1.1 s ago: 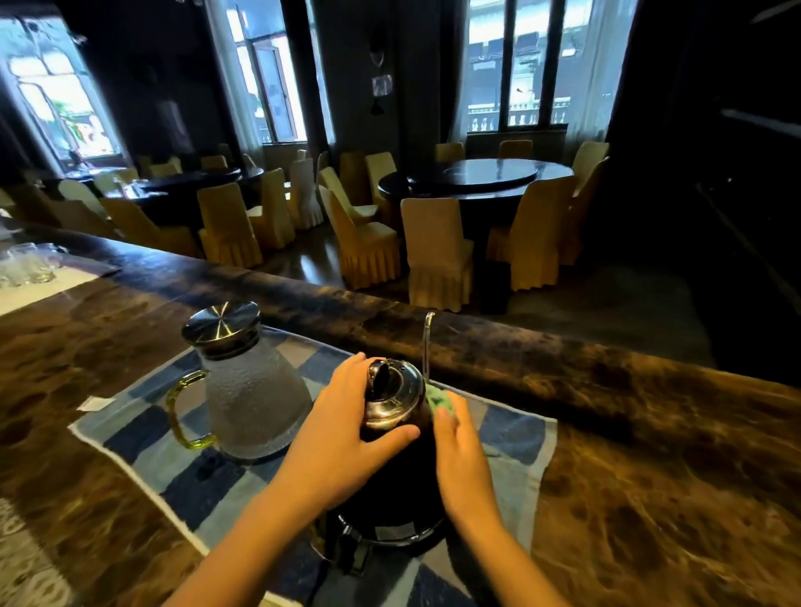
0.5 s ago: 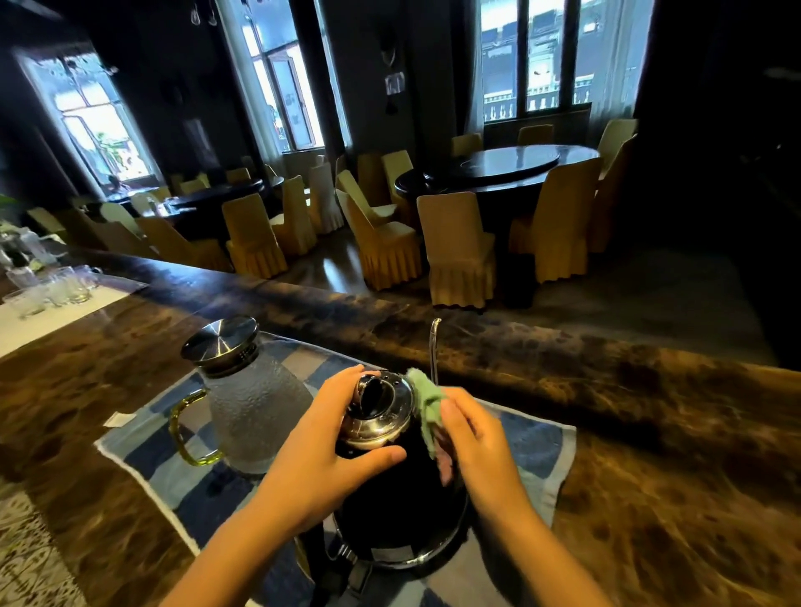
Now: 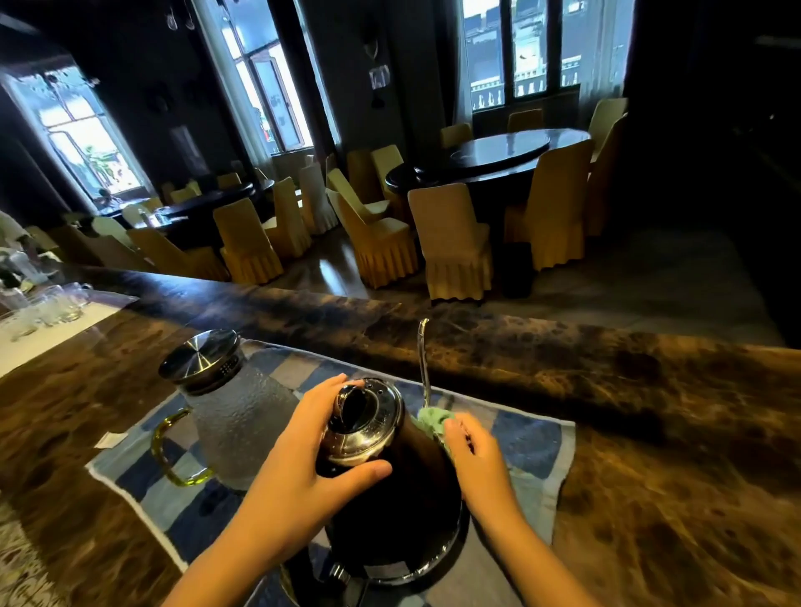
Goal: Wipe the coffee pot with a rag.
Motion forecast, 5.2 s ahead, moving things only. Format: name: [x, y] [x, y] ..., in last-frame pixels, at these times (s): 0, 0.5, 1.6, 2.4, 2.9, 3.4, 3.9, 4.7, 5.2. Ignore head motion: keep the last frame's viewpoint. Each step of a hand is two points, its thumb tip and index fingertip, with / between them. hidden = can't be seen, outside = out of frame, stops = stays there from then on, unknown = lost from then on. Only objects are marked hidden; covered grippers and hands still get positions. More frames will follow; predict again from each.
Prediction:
green and pink rag: [436, 423] [432, 404] [420, 318] [467, 484] [513, 567] outside outside outside outside
left hand: [399, 467]/[368, 377] [398, 471]/[369, 373] [396, 472]/[368, 377] [379, 440]/[362, 382] outside/[528, 523] outside outside [610, 536]/[608, 581] outside
right hand: [442, 422]/[436, 439] [447, 355]/[409, 378] [438, 279]/[420, 292] [447, 476]/[438, 452] [517, 498]/[481, 440] outside/[723, 586] outside outside outside

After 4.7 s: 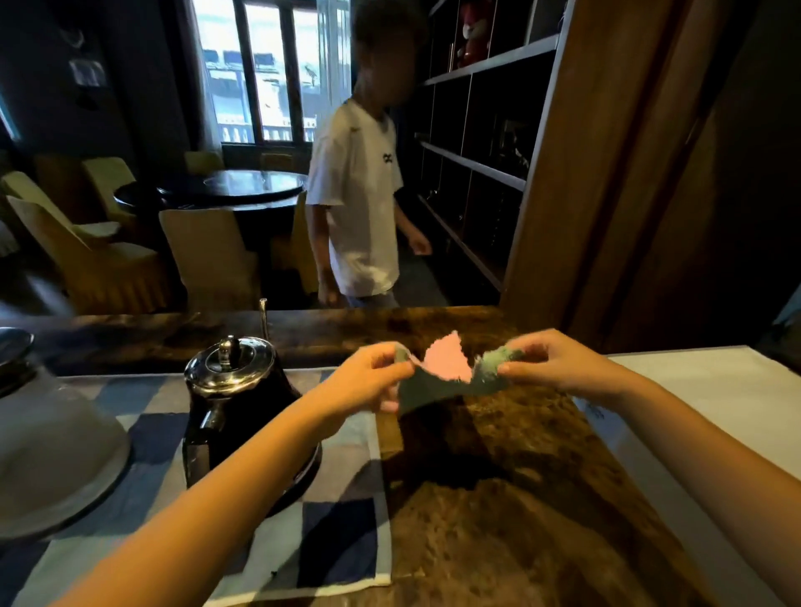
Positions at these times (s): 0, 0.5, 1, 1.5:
green and pink rag: [448, 375] [451, 504] [446, 503] [438, 500]
left hand: [415, 364]/[420, 373] [420, 496]/[402, 518] [433, 521]/[434, 468] [434, 547]/[424, 468]
right hand: [497, 370]/[488, 373] [485, 471]/[481, 479] [445, 486]/[424, 449] [463, 521]/[432, 445]

